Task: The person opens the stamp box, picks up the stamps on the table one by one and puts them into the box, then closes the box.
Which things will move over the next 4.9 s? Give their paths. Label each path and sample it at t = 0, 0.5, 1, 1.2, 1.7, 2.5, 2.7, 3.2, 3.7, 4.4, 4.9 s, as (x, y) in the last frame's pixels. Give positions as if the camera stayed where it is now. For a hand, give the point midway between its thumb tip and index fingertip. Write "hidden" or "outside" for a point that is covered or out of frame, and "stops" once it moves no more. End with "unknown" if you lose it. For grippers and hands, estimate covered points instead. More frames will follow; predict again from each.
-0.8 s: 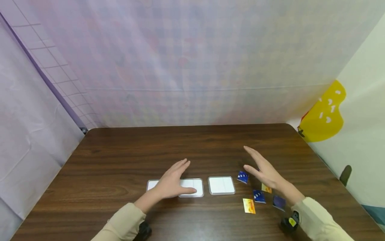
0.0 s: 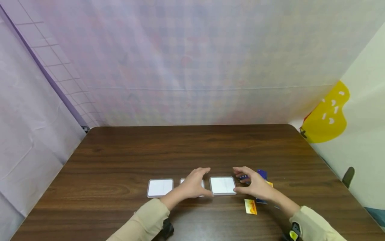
clear plastic box lid: (223, 185) (223, 185) (223, 185) (222, 185) (223, 185) (225, 178) (225, 171) (224, 165) stops
left hand: (217, 179) (218, 185) (217, 185) (217, 185) (217, 185) (218, 185) (219, 185) (219, 186) (219, 187) (218, 186) (200, 182)
right hand: (237, 177) (235, 182) (234, 183) (234, 184) (235, 184) (238, 177) (237, 172) (235, 164) (233, 164) (234, 162) (225, 171)

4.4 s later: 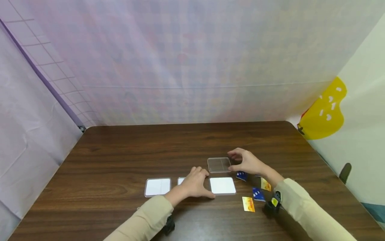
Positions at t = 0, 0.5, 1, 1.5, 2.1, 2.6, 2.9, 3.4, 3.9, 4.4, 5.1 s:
clear plastic box lid: (181, 181) (181, 181) (181, 181) (181, 181) (191, 186) (190, 186) (190, 185) (192, 176) (191, 165) stops
left hand: (216, 184) (198, 180) (188, 184) stops
right hand: (232, 160) (223, 169) (210, 179) (204, 181) (204, 185) (203, 185) (203, 185) (205, 175) (204, 165) stops

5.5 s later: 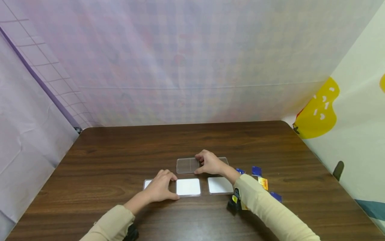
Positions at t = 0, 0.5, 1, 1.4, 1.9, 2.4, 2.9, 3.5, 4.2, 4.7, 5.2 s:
clear plastic box lid: (148, 184) (148, 184) (148, 184) (148, 184) (148, 184) (157, 190) stops
left hand: (184, 187) (184, 186) (174, 181) (156, 187) stops
right hand: (200, 164) (200, 161) (198, 164) (188, 173) (173, 178) (171, 183) (172, 186) stops

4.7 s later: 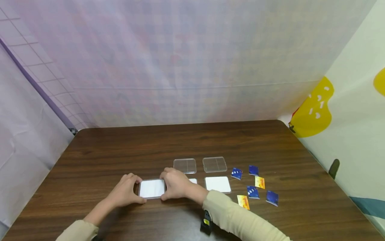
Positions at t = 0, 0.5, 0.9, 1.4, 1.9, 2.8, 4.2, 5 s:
clear plastic box lid: (152, 189) (152, 189) (152, 189) (152, 189) (153, 188) (155, 169) stops
left hand: (151, 189) (152, 189) (151, 189) (151, 189) (151, 189) (152, 189) (152, 189) (180, 179)
right hand: (168, 187) (168, 187) (168, 187) (168, 187) (168, 185) (169, 167) (169, 165) (192, 166)

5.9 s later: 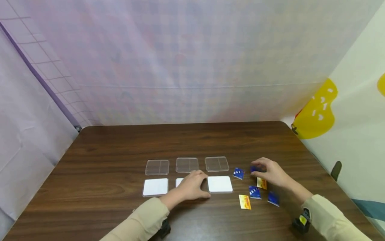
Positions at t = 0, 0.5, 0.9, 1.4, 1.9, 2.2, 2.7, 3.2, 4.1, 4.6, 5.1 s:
dark blue stamp: (254, 170) (255, 170) (256, 169) (259, 170) (255, 169) (246, 170) (225, 177) (215, 182) stops
right hand: (255, 167) (259, 168) (260, 168) (265, 165) (262, 163) (254, 164) (233, 171) (222, 175) (221, 176) (221, 175) (231, 171)

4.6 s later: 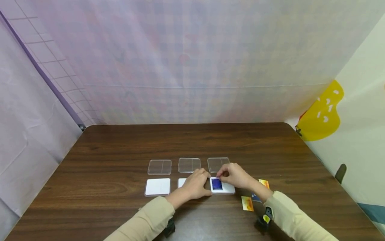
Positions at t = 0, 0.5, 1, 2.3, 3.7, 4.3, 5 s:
right hand: (223, 176) (234, 172) (256, 171) (280, 197) stops

